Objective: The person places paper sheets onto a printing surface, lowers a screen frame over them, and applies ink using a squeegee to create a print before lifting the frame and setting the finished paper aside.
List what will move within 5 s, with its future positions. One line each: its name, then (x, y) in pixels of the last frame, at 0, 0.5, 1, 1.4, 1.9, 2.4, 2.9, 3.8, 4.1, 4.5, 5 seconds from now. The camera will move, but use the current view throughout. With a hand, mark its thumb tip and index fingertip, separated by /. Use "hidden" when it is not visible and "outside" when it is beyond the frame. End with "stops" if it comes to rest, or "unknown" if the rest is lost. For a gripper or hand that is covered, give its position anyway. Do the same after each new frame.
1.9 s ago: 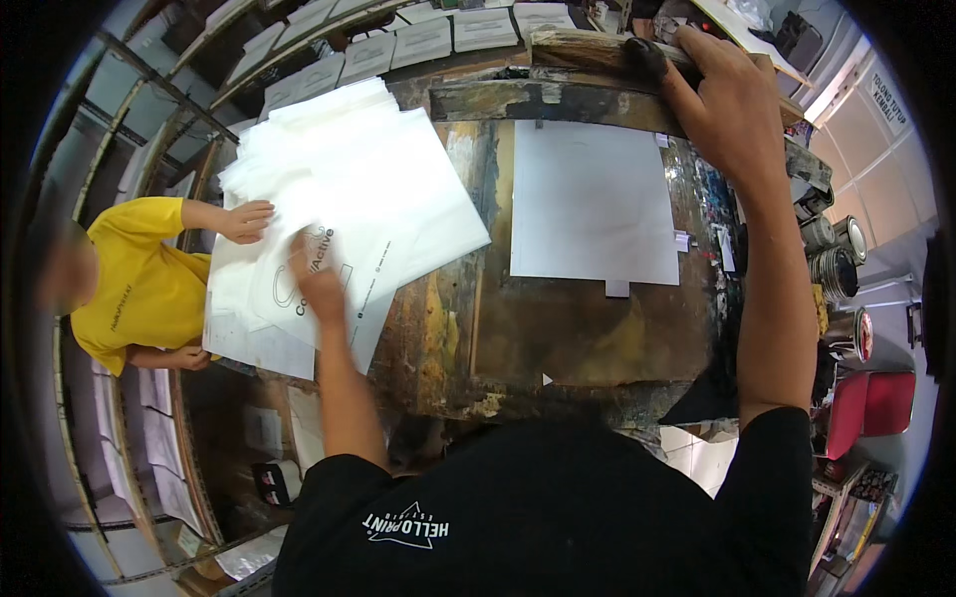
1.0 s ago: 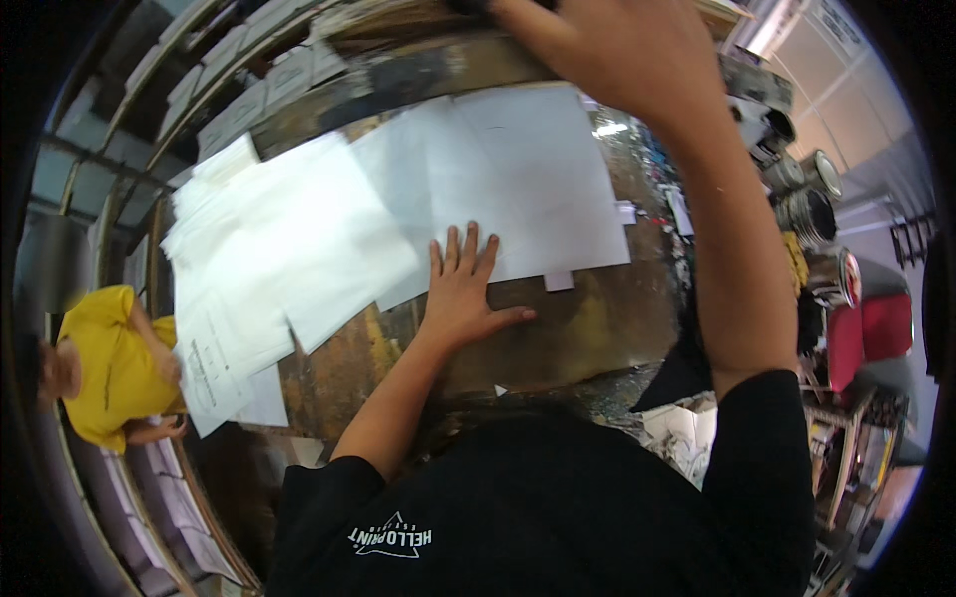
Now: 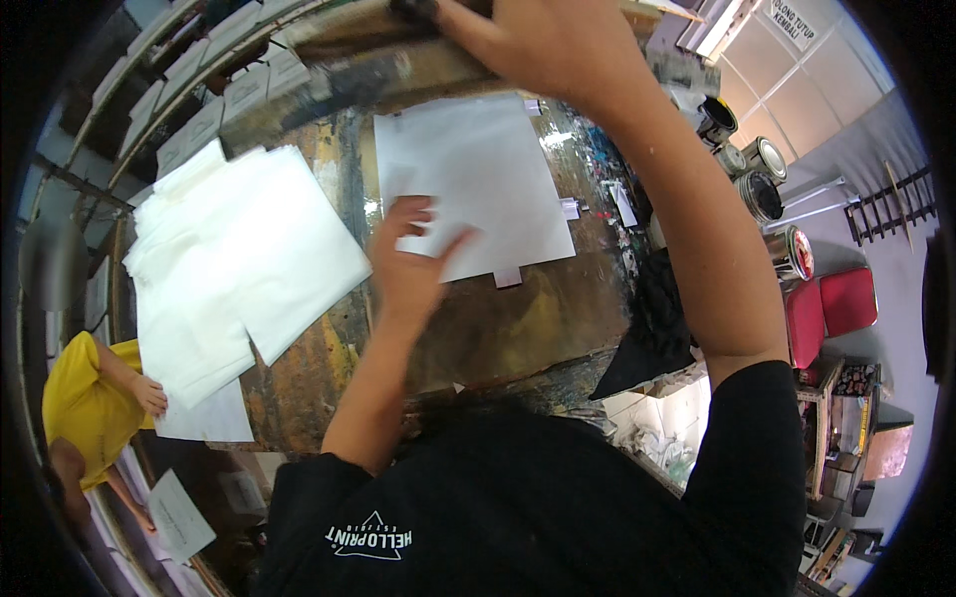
wooden screen printing frame: (411, 67) (469, 184) (467, 189) (467, 189) (467, 189) (424, 146) (374, 86) (432, 91) (420, 114) (356, 96) (347, 76)
wooden squeegee: (381, 18) (470, 131) (454, 104) (472, 163) (494, 246) (443, 92) (336, 44) (435, 49) (425, 64) (349, 49) (457, 175)
white paper sheet: (475, 187) (475, 187) (475, 187) (475, 187) (475, 187) (475, 187) (460, 191) (206, 350) stops
white paper sheet: hidden hidden hidden hidden hidden hidden hidden (302, 249) (348, 236) (470, 197) (472, 190)
left hand: (471, 228)/(423, 181) (428, 338)/(358, 283) (425, 346)/(359, 291) (425, 341)/(366, 288) (416, 325)/(359, 285) (312, 183)/(305, 182) (396, 123)/(392, 111) (283, 302)/(248, 289) (458, 298)/(409, 236) (573, 305)/(547, 223) (544, 275)/(512, 199)
right hand: (429, 15)/(472, 1) (488, 142)/(474, 117) (470, 110)/(456, 87) (486, 169)/(473, 147) (501, 261)/(497, 238) (445, 97)/(478, 56) (419, 0)/(499, 21) (475, 45)/(489, 2) (448, 55)/(465, 7) (424, 22)/(501, 36) (424, 18)/(485, 30)

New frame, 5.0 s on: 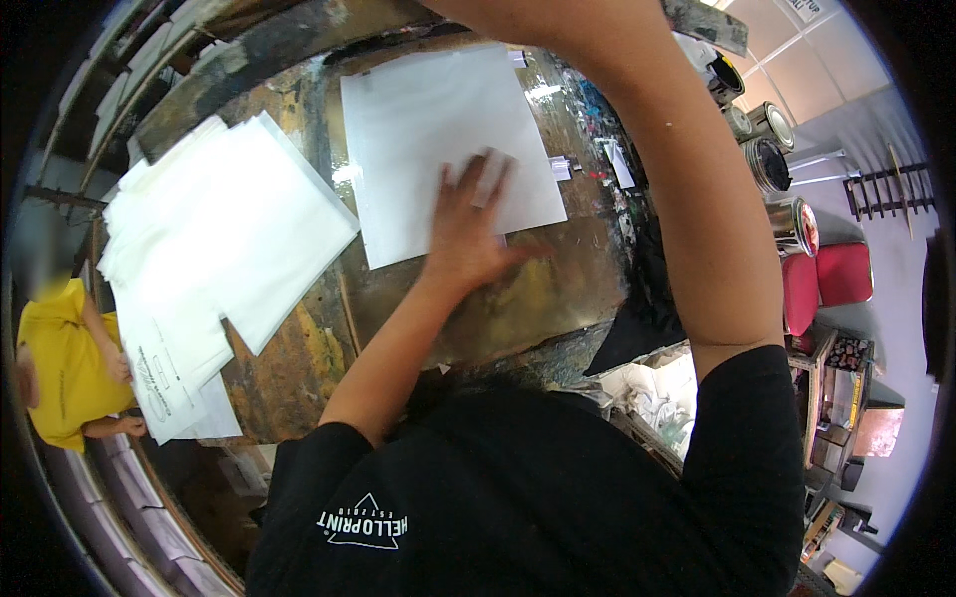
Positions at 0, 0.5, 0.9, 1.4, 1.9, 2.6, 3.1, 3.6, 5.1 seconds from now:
wooden screen printing frame: (299, 37) (449, 137) (451, 154) (451, 154) (438, 126) (247, 37) (342, 58) (365, 63) (434, 111)
wooden squeegee: (427, 139) (481, 197) (461, 153) (430, 57) (466, 184) (404, 87) outside outside (448, 124)
white paper sheet: (448, 152) hidden hidden hidden hidden (458, 156) (340, 206) (201, 303) (201, 303)
left hand: (533, 244)/(495, 160) (400, 303)/(331, 257) (406, 321)/(338, 268) (401, 321)/(330, 270) (361, 269)/(288, 229) (367, 86)/(359, 79) (221, 254)/(226, 259) (301, 254)/(268, 234) (354, 267)/(300, 219)
right hand: outside (506, 210)/(487, 174) (483, 161)/(465, 134) (447, 64)/(427, 39) (493, 197)/(485, 154) outside outside outside (476, 148)/(462, 91)

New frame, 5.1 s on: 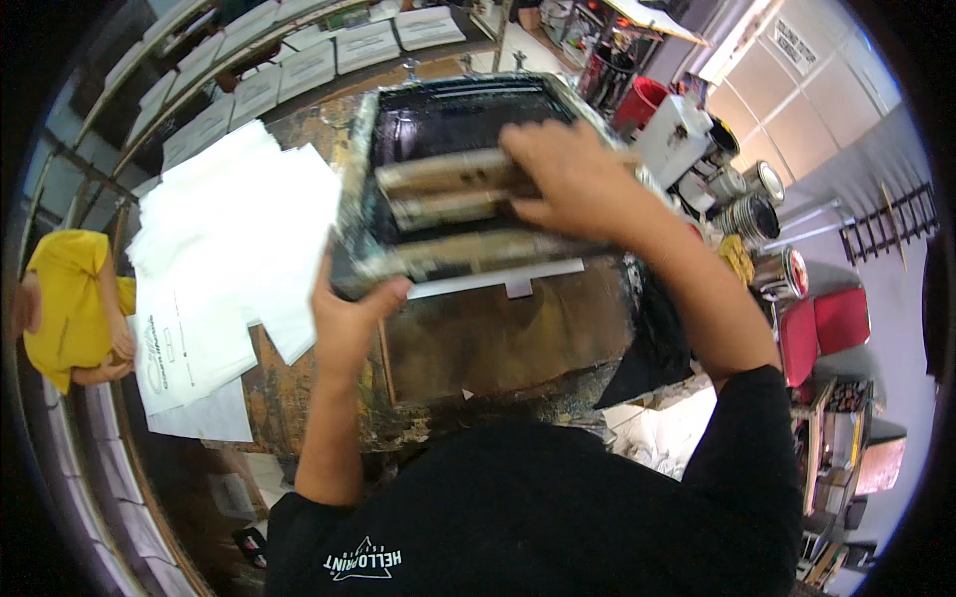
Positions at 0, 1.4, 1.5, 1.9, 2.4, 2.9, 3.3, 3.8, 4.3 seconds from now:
wooden screen printing frame: (485, 164) (482, 207) (482, 207) (484, 190) (418, 99) (343, 89) (428, 122) (436, 124) (415, 91)
wooden squeegee: (496, 176) (502, 265) (504, 273) (509, 264) (495, 210) (474, 138) (451, 70) (460, 76) (435, 39)
white paper sheet: (485, 279) hidden hidden hidden (482, 201) (455, 201) (276, 301) (197, 327) (197, 327)
white paper sheet: hidden hidden hidden hidden hidden hidden (344, 248) (323, 247) (403, 222)
left hand: (404, 288)/(356, 240) (435, 347)/(377, 297) (435, 346)/(376, 296) (426, 314)/(361, 268) (379, 144)/(375, 138) (350, 166)/(345, 169) (202, 350)/(202, 358) (372, 246)/(359, 249) (504, 326)/(476, 259)
right hand: (516, 199)/(509, 150) (516, 267)/(506, 248) (516, 271)/(507, 251) (500, 287)/(513, 253) (462, 32)/(526, 58) (446, 1)/(529, 39) (493, 69)/(536, 78) (491, 71)/(518, 38) (468, 28)/(525, 45)

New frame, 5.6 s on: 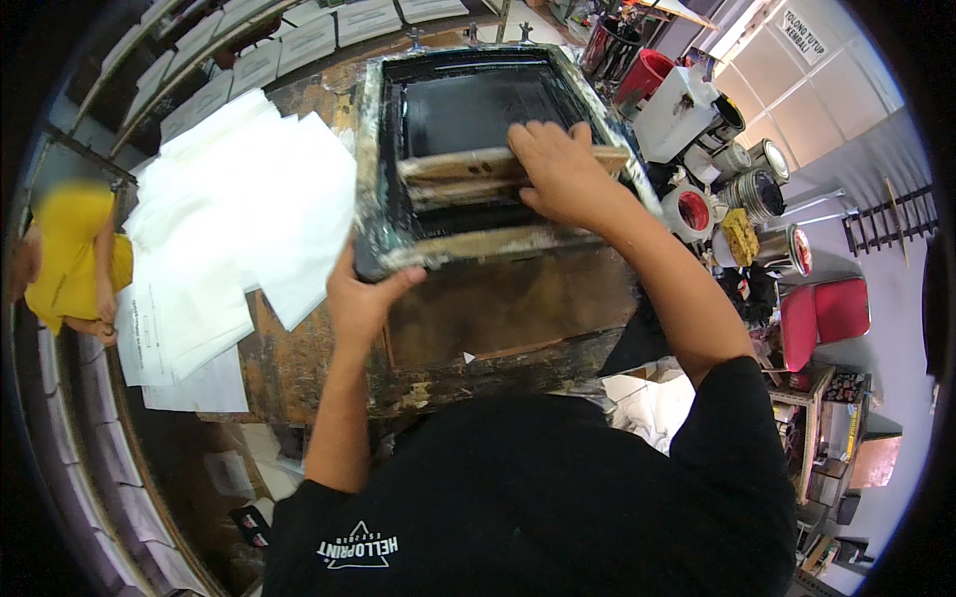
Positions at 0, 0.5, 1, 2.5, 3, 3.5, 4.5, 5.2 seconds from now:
wooden screen printing frame: (490, 146) (486, 163) (486, 163) (316, 45) (440, 55) (431, 63) (375, 27) (492, 156)
wooden squeegee: (505, 170) (500, 184) (473, 80) hidden (491, 4) (477, 12) hidden (502, 154)
white paper sheet: hidden hidden hidden (452, 128) (217, 249) stops
white paper sheet: hidden hidden hidden hidden (326, 205) (329, 196) (498, 158) hidden
left hand: (417, 268)/(359, 220) (433, 315)/(375, 260) (428, 318)/(365, 261) (342, 118)/(332, 122) (187, 289)/(177, 290) (365, 203)/(360, 212) (574, 296)/(563, 213) (434, 295)/(369, 239)
right hand: (525, 187)/(518, 145) (520, 181)/(505, 168) (485, 91)/(472, 67) outside outside/(557, 22) outside/(550, 14) outside/(574, 2) (522, 164)/(509, 127)

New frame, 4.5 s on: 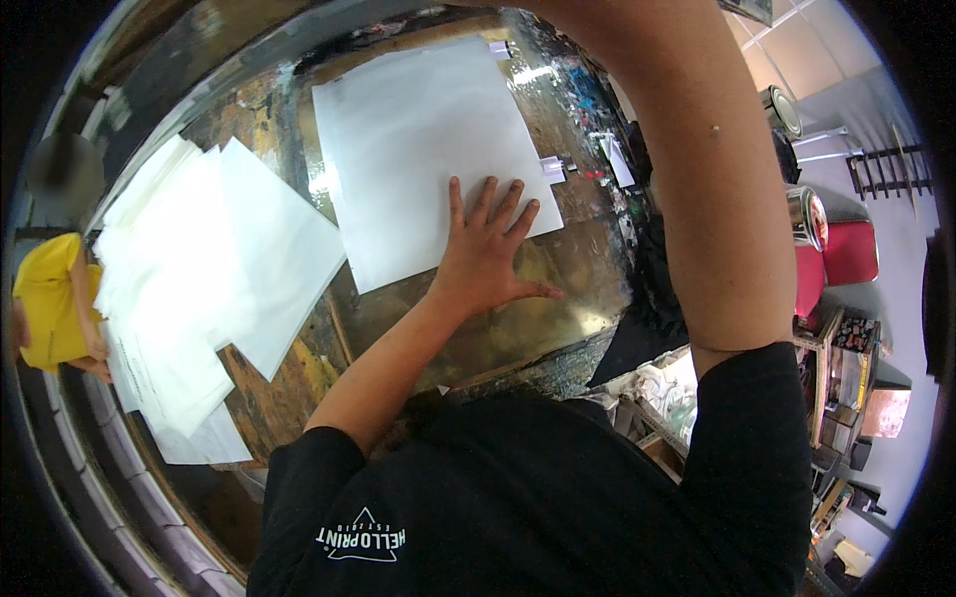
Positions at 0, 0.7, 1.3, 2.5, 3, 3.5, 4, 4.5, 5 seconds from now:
wooden screen printing frame: (224, 60) (438, 143) (439, 165) (418, 129) (155, 125) (153, 121) (282, 107) (291, 109) (232, 89)
wooden squeegee: hidden (441, 149) (406, 65) (450, 207) (409, 157) (353, 92) (288, 21) (293, 24) hidden
white paper sheet: (433, 161) hidden hidden (398, 302) (435, 159) (391, 162) (194, 342) stops
white paper sheet: hidden hidden hidden hidden hidden hidden (233, 309) (239, 280) (363, 203)
left hand: (555, 298)/(531, 201) (393, 329)/(314, 278) (405, 349)/(329, 302) (323, 292)/(250, 260) (332, 97)/(319, 88) (277, 131)/(270, 135) (177, 366)/(168, 377) (303, 228)/(304, 236) (494, 278)/(458, 199)

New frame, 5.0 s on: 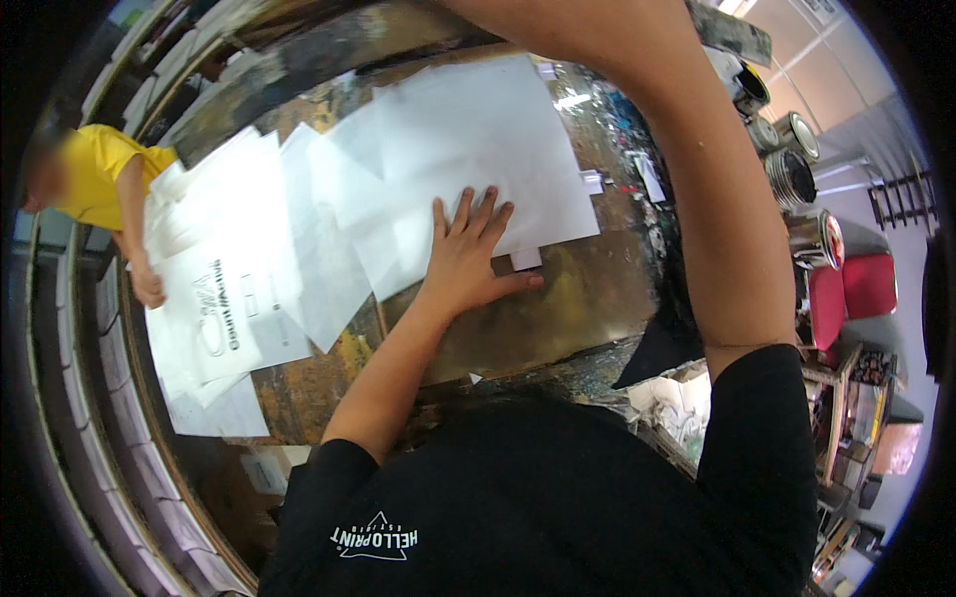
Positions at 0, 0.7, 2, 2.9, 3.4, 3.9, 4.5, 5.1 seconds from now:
wooden screen printing frame: (344, 57) (353, 35) (480, 174) (448, 133) hidden hidden (398, 63) (338, 45)
wooden squeegee: hidden hidden (466, 106) (476, 166) hidden hidden (428, 2) hidden
white paper sheet: (426, 187) (485, 164) hidden (456, 260) (487, 171) (445, 174) (235, 280) (235, 280)
white paper sheet: (326, 261) (326, 261) (326, 261) (326, 261) (326, 261) (326, 261) (326, 261) (433, 167)
left hand: (532, 279)/(504, 203) (579, 304)/(568, 214) (441, 341)/(368, 283) (362, 260)/(286, 214) (400, 100)/(385, 85) (328, 141)/(321, 149) (213, 302)/(200, 307) (575, 292)/(536, 205)
right hand: outside outside (486, 104)/(465, 82) (514, 181)/(514, 131) unknown

